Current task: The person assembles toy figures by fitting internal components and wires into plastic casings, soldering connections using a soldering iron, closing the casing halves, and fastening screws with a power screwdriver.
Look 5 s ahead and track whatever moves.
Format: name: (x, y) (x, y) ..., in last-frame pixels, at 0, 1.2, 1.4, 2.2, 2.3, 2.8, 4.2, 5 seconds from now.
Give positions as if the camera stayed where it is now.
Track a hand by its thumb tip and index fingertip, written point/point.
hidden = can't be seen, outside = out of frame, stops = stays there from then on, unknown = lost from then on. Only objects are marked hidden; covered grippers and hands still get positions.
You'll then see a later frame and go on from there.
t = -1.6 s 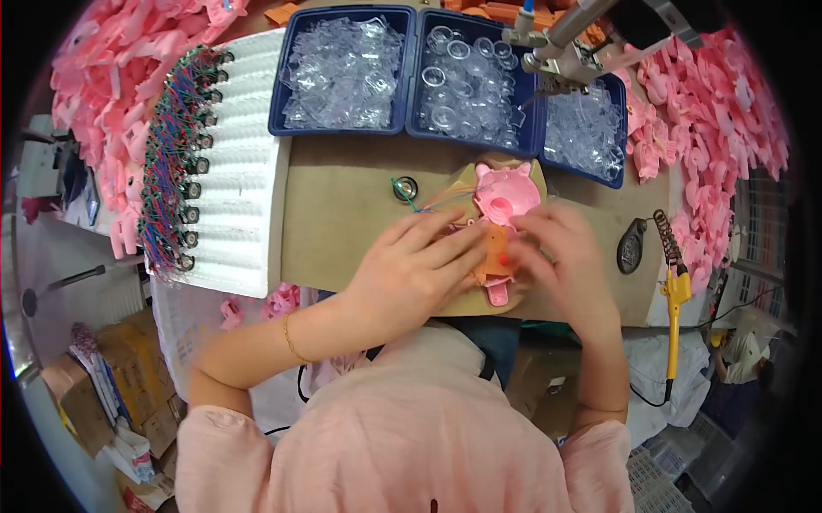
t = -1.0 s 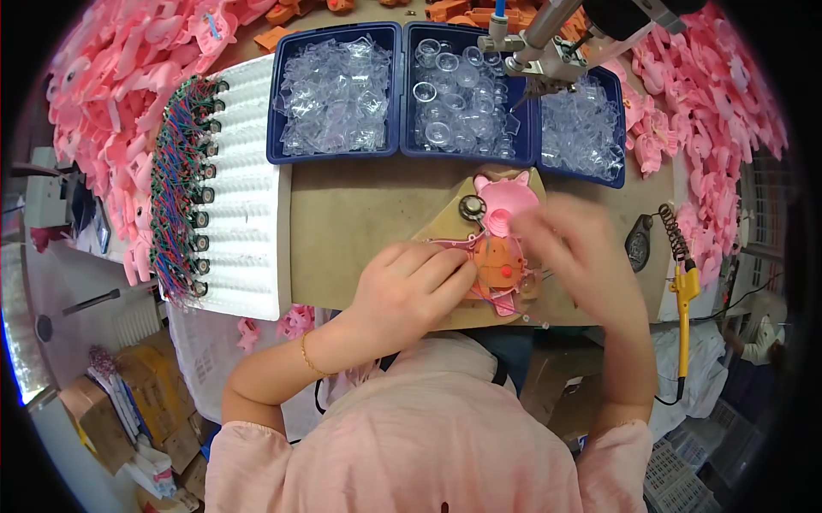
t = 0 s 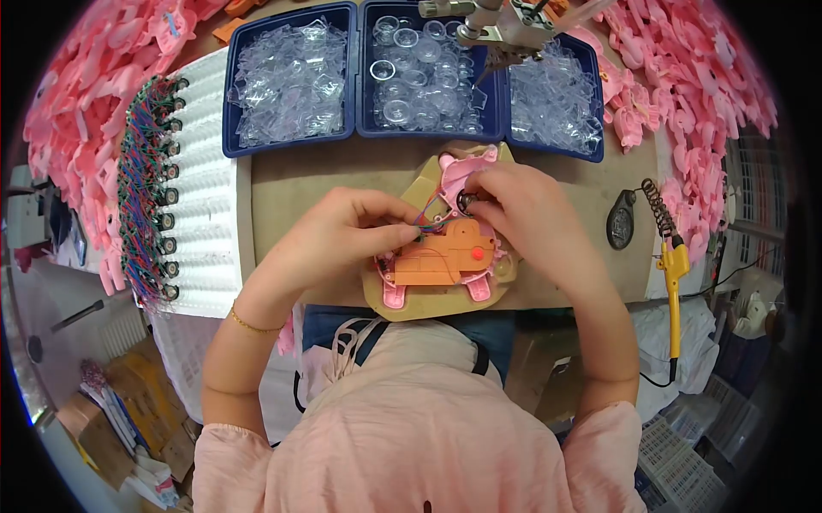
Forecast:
left hand: (416, 230)/(418, 227) (418, 289)/(431, 267) (420, 282)/(432, 262) (464, 305)/(469, 297) (468, 299)/(466, 293) (427, 292)/(440, 271) (434, 311)/(456, 283) (438, 322)/(451, 294)
right hand: (477, 204)/(483, 191) (501, 312)/(501, 262) (511, 289)/(502, 265) (508, 289)/(507, 283) (508, 288)/(508, 282) (522, 268)/(527, 260) (507, 266)/(507, 253) (524, 235)/(520, 222)

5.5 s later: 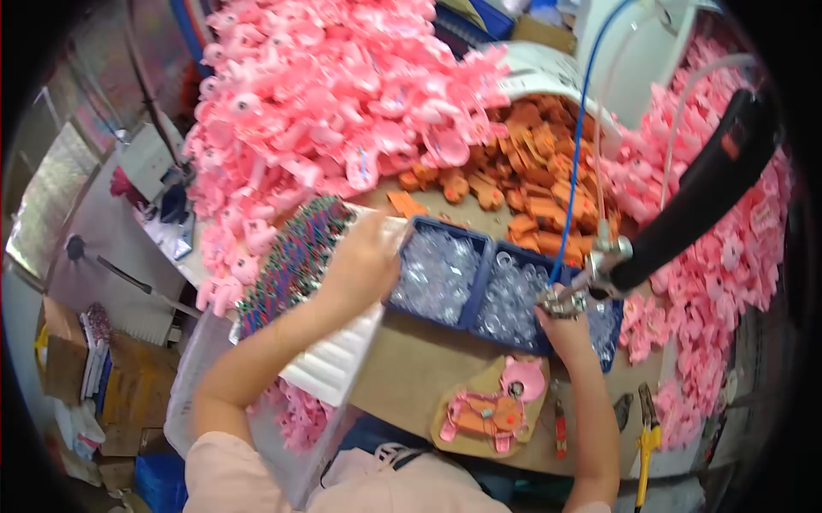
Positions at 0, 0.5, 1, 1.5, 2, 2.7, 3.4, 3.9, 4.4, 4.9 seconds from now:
pink pony casing half with blue lever: hidden hidden (376, 168) (350, 175) (420, 348) (481, 388) (484, 395) (486, 398) (526, 419) (523, 404)
clear plastic ring: hidden hidden hidden (540, 438) (522, 428) hidden hidden hidden hidden hidden
left hand: (392, 260)/(403, 230) (383, 165)/(378, 157) (403, 193)/(383, 184) (352, 182)/(347, 165) (411, 370)/(416, 350) (472, 412)/(471, 391) (477, 420)/(475, 402) (475, 424)/(478, 400) (490, 422)/(512, 402) (470, 426)/(487, 410)
right hand: (535, 310)/(540, 299) (536, 299)/(532, 290) (575, 318)/(571, 306) (535, 445)/(542, 428) (519, 448)/(521, 431) (500, 434)/(501, 427) (486, 420)/(494, 415) (486, 422)/(494, 419) (540, 414)/(549, 382) (513, 414)/(505, 389)

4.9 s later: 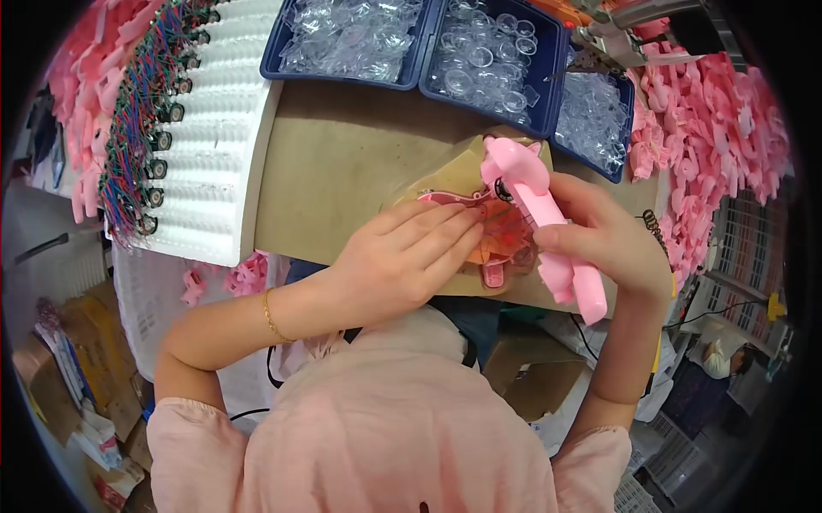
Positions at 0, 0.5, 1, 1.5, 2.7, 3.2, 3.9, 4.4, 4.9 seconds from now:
pink pony casing half with blue lever: (542, 221) (527, 223) (513, 208) (475, 219) (486, 214) (483, 215) (489, 208) stops
left hand: (448, 258)/(475, 229) (445, 284)/(494, 255) (434, 281)/(472, 251) (425, 280)/(463, 254) (479, 274)/(530, 211) (484, 273)/(517, 206) (492, 263)/(517, 201) (528, 254)/(524, 190) (532, 254)/(535, 176)
right hand: (541, 244)/(505, 191) (521, 243)/(498, 194) (521, 232)/(494, 190) (485, 267)/(462, 195) (523, 287)/(511, 281) (552, 246)/(545, 245) (612, 126)/(599, 137) unknown

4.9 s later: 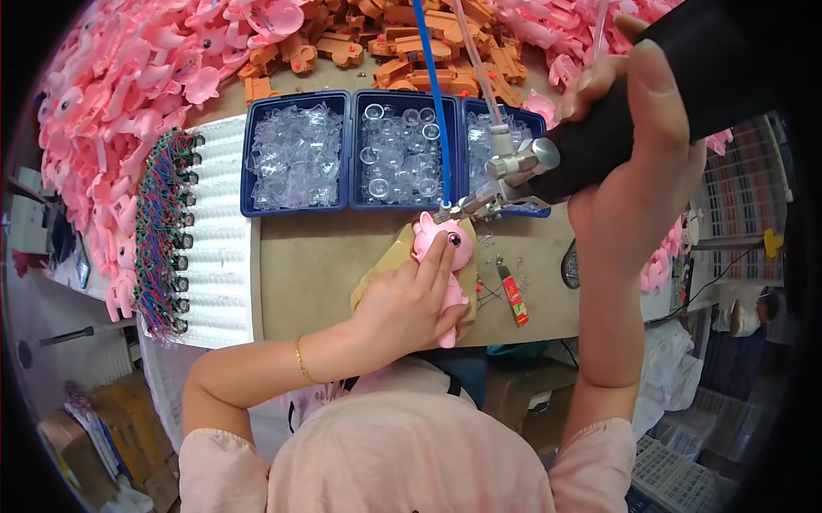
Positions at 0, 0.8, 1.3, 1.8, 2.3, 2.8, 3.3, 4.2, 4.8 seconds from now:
black hanging power screwdriver: (629, 122) (696, 219) (637, 223) (678, 334) (677, 249) (652, 182) (673, 162) (646, 186) (616, 204)
left hand: (459, 306)/(446, 247) (425, 300)/(442, 249) (424, 301)/(437, 259) (423, 293)/(444, 250) (425, 288)/(438, 252) (323, 160)/(320, 152) (318, 154)/(320, 149) (342, 369)/(345, 354) (386, 388)/(386, 384)
right hand: (657, 67)/(612, 20) (781, 199)/(753, 137) (662, 187)/(639, 159) unknown

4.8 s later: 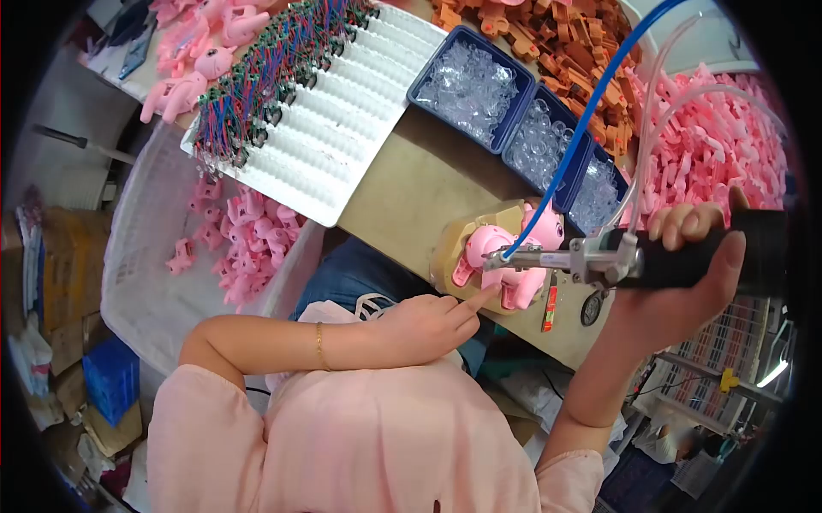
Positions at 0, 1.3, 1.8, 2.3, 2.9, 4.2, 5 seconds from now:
pink pony casing half (base): (495, 263) (495, 263) (495, 263) (495, 263) (495, 263) (495, 263) (521, 261)
pink pony casing half with blue lever: (512, 254) (512, 254) (512, 254) (512, 254) (512, 254) (512, 254) (533, 261)
black hanging power screwdriver: (687, 256) (718, 163) stops
small clear plastic cover: hidden hidden (479, 82) (524, 165) hidden hidden hidden
left hand: (451, 328)/(456, 323) (480, 114)/(483, 110) (486, 78)/(481, 74) (513, 168)/(524, 158) (481, 201)/(499, 190) (502, 269)/(524, 233) (519, 288)/(543, 250)
right hand: (747, 247)/(727, 187) (568, 268)/(562, 259) (532, 294)/(524, 290) (577, 262)/(562, 250) (573, 275)/(565, 271) (525, 263)/(525, 252) (594, 280)/(595, 268)

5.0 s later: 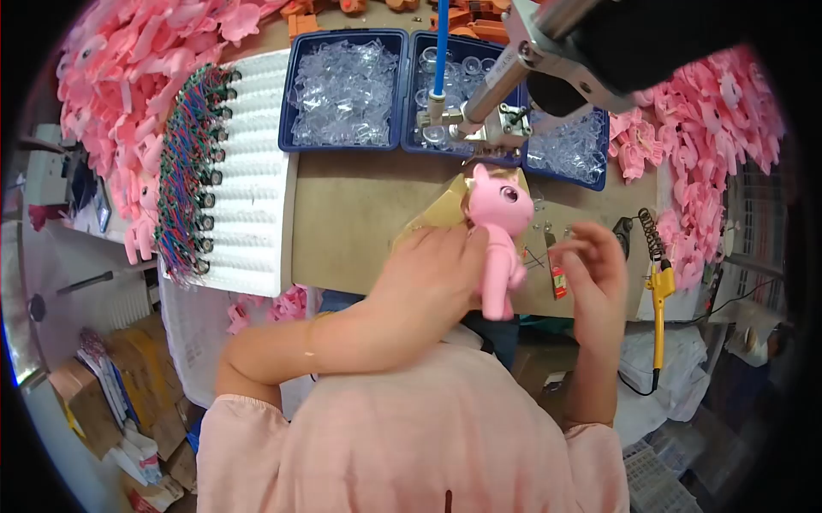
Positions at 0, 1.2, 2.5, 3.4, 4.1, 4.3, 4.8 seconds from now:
pink pony casing half (base): (480, 246) (426, 257) (433, 337) hidden hidden hidden hidden
pink pony casing half with blue lever: (492, 244) (438, 277) (404, 320) hidden hidden hidden hidden
pink pony casing half: hidden hidden hidden hidden hidden (616, 39) (671, 110)
left hand: (464, 295)/(481, 239) (437, 352)/(432, 265) (369, 304)/(428, 298) (282, 365)/(301, 357) outside outside (410, 8)/outside
right hand: (567, 251)/(563, 234) (429, 341)/(436, 271) (429, 378)/(459, 231) (589, 206)/(584, 196) (607, 60)/(609, 60) (613, 69)/(615, 71) (674, 102)/(675, 103)

